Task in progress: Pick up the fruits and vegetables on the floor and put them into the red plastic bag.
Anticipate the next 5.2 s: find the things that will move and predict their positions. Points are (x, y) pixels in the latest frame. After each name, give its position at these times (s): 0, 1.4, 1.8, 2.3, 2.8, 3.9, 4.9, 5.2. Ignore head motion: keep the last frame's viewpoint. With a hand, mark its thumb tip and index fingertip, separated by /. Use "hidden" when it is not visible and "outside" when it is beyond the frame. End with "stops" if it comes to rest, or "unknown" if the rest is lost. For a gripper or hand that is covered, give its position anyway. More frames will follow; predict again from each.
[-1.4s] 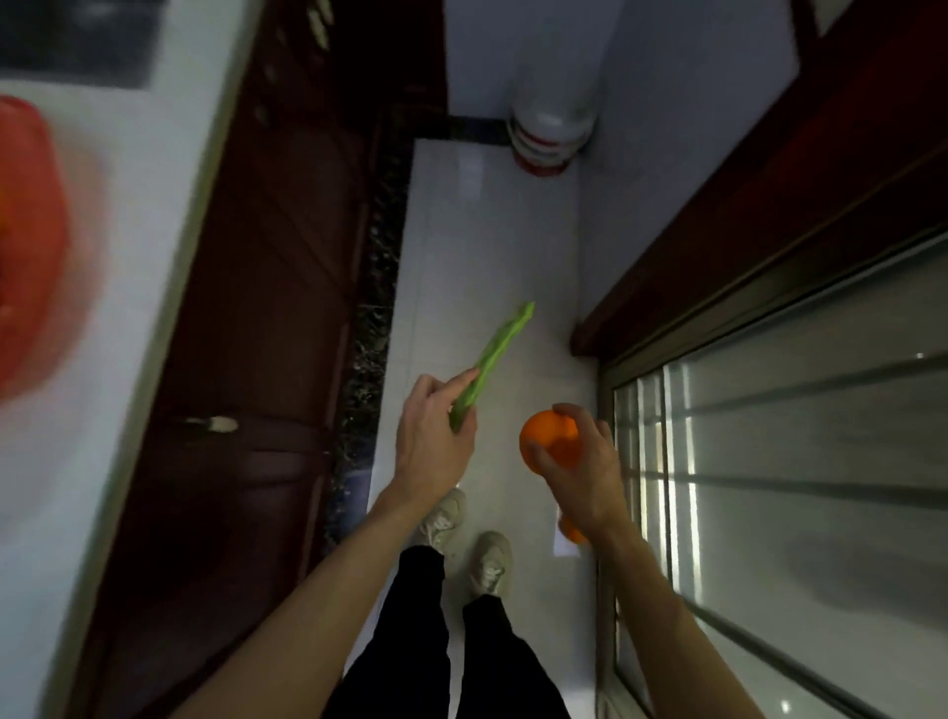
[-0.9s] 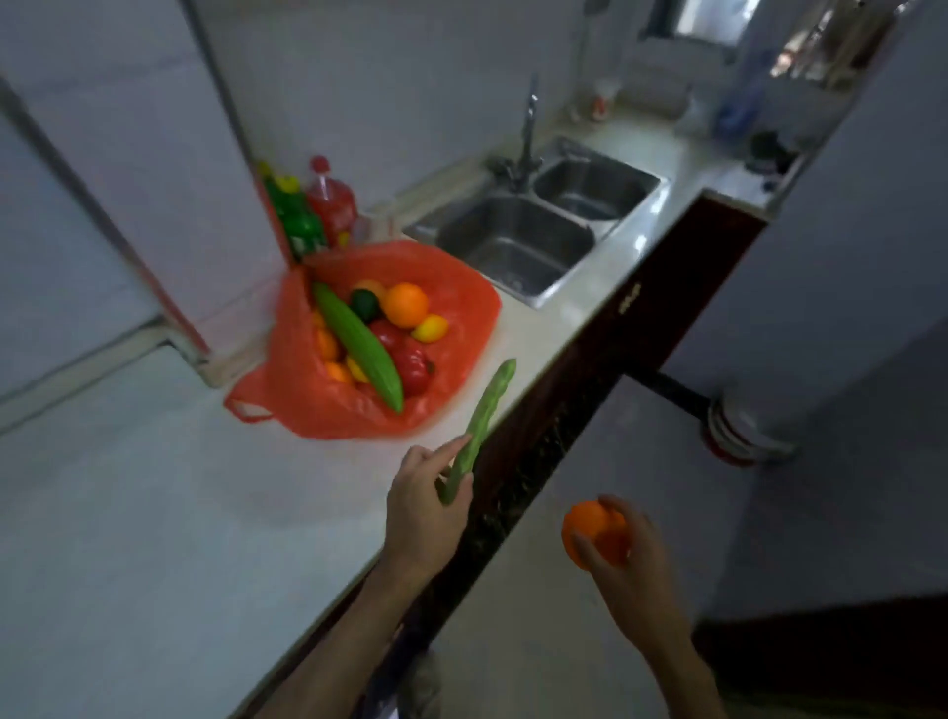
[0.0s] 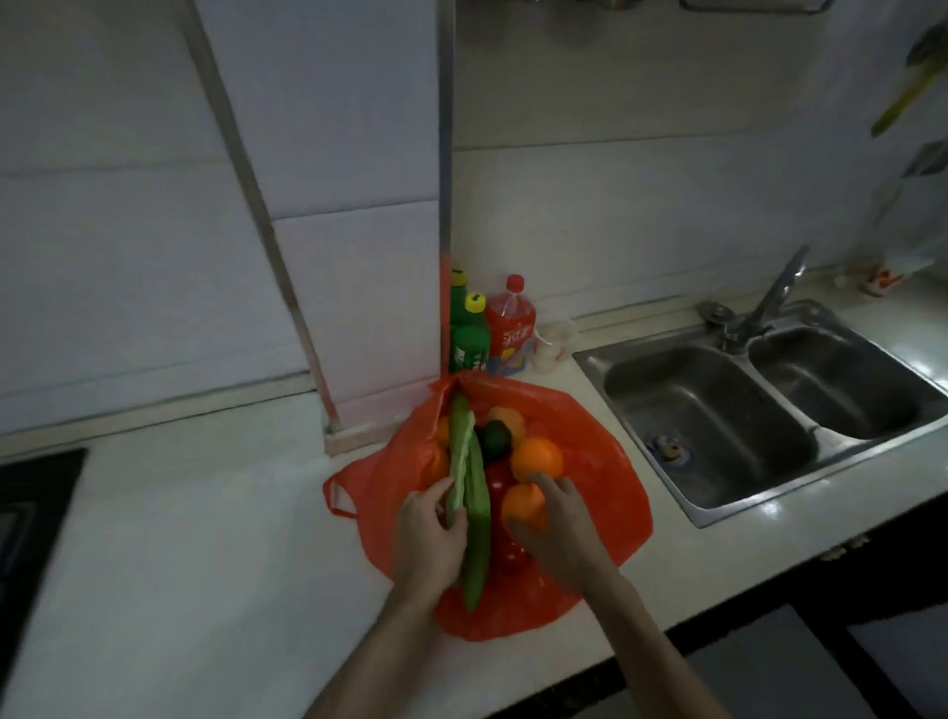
orange: (524, 507) (546, 505) stops
left hand: (462, 502)/(454, 468) outside/(534, 694) outside outside outside outside outside outside
right hand: (509, 516)/(519, 470) outside outside outside outside outside outside outside

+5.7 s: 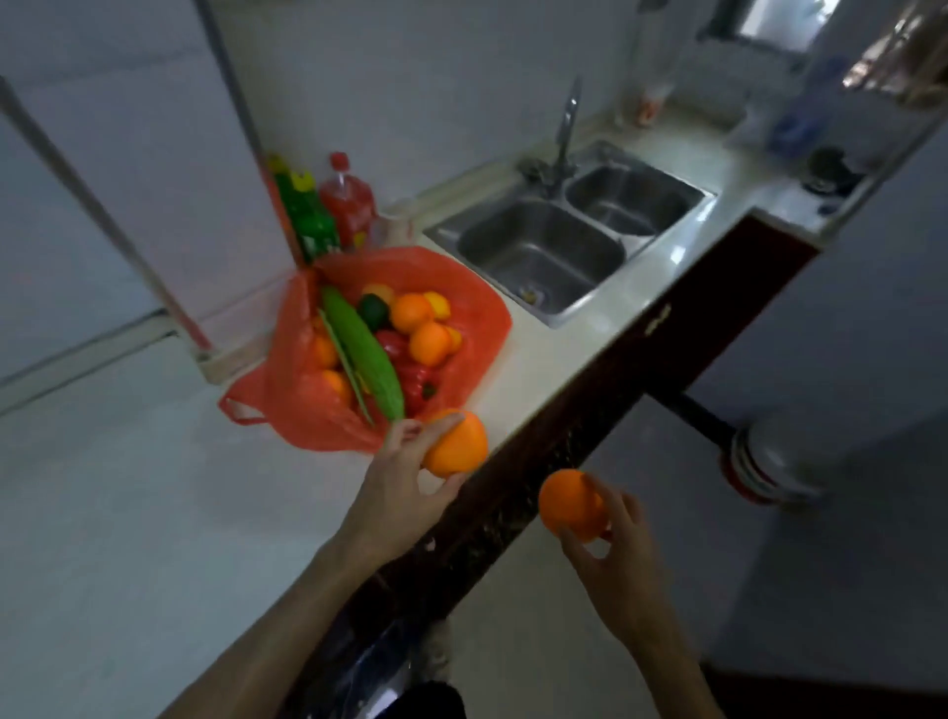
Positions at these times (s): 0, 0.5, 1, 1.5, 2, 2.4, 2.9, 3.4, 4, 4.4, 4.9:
orange: (455, 443) (365, 337) (387, 311) (391, 319) stops
orange: (573, 504) (446, 349) (438, 299) (448, 298) (457, 298) stops
left hand: (464, 475)/(461, 412) (376, 351)/(360, 303) (404, 316)/(387, 281) (383, 305)/(363, 278) (207, 579)/(155, 585) outside outside unknown
right hand: (558, 533)/(582, 477) (429, 362)/(439, 309) (437, 297)/(433, 259) (421, 285)/(410, 257) (271, 458)/(238, 451) outside outside outside unknown

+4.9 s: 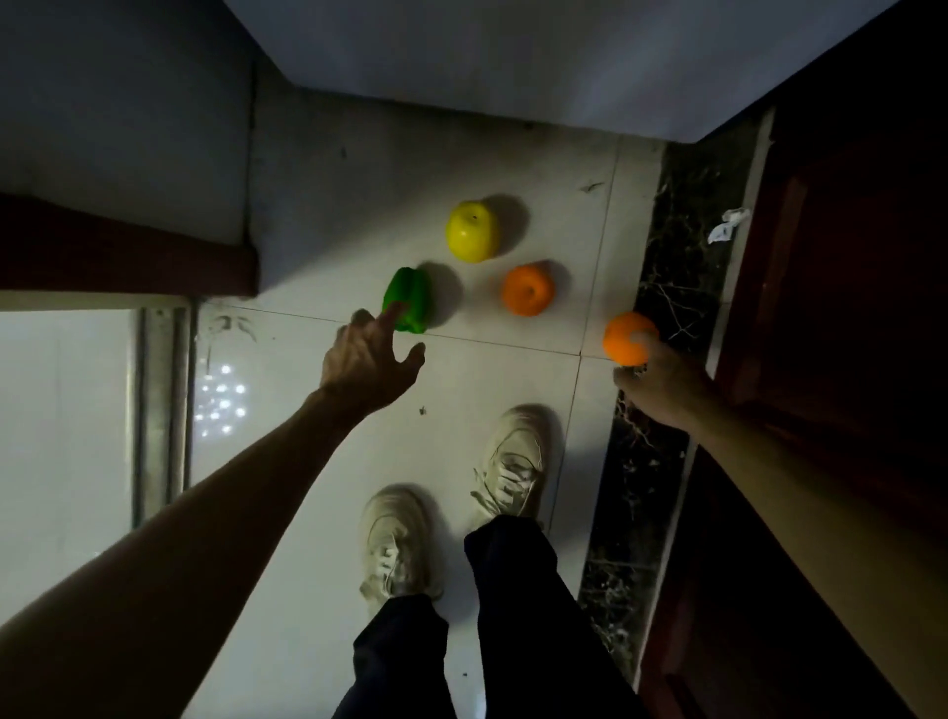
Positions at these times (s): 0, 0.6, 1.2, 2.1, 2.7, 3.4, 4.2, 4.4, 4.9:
green bell pepper: (407, 298) (403, 311) (366, 680) hidden hidden hidden hidden hidden hidden
orange: (630, 340) (620, 353) outside hidden hidden hidden hidden hidden hidden
left hand: (423, 347)/(402, 302) (433, 333)/(415, 280) unknown
right hand: (606, 359)/(615, 339) (602, 365)/(617, 323) outside unknown

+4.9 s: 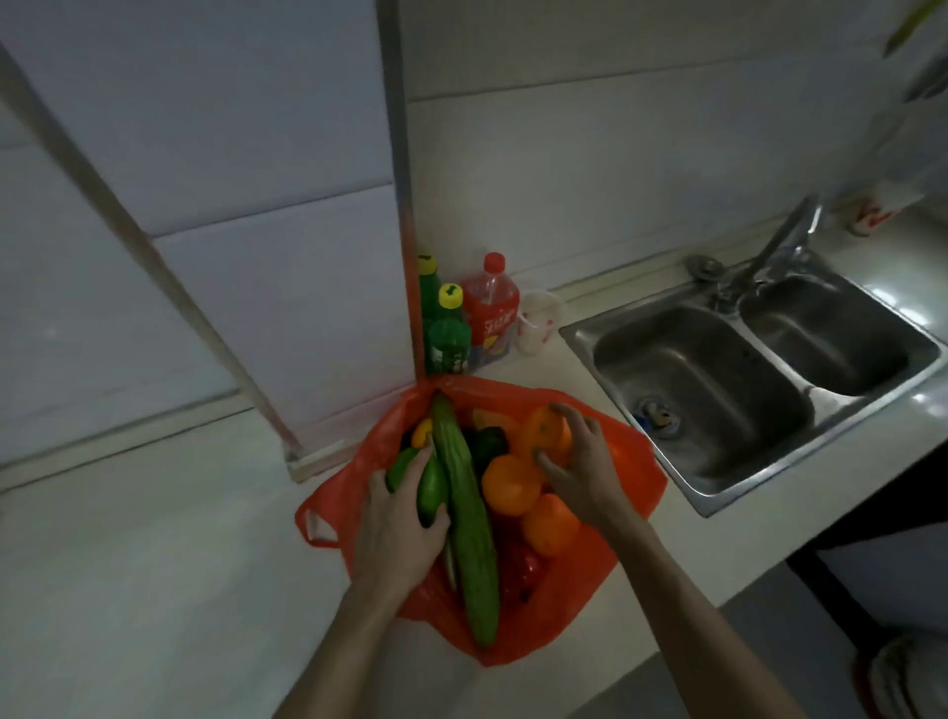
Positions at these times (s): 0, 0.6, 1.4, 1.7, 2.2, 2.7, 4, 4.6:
orange: (547, 434) (539, 411) hidden hidden hidden hidden hidden hidden
left hand: (445, 504)/(425, 442) (464, 513)/(427, 464) outside unknown
right hand: (533, 447)/(550, 398) (556, 440)/(550, 396) outside outside unknown

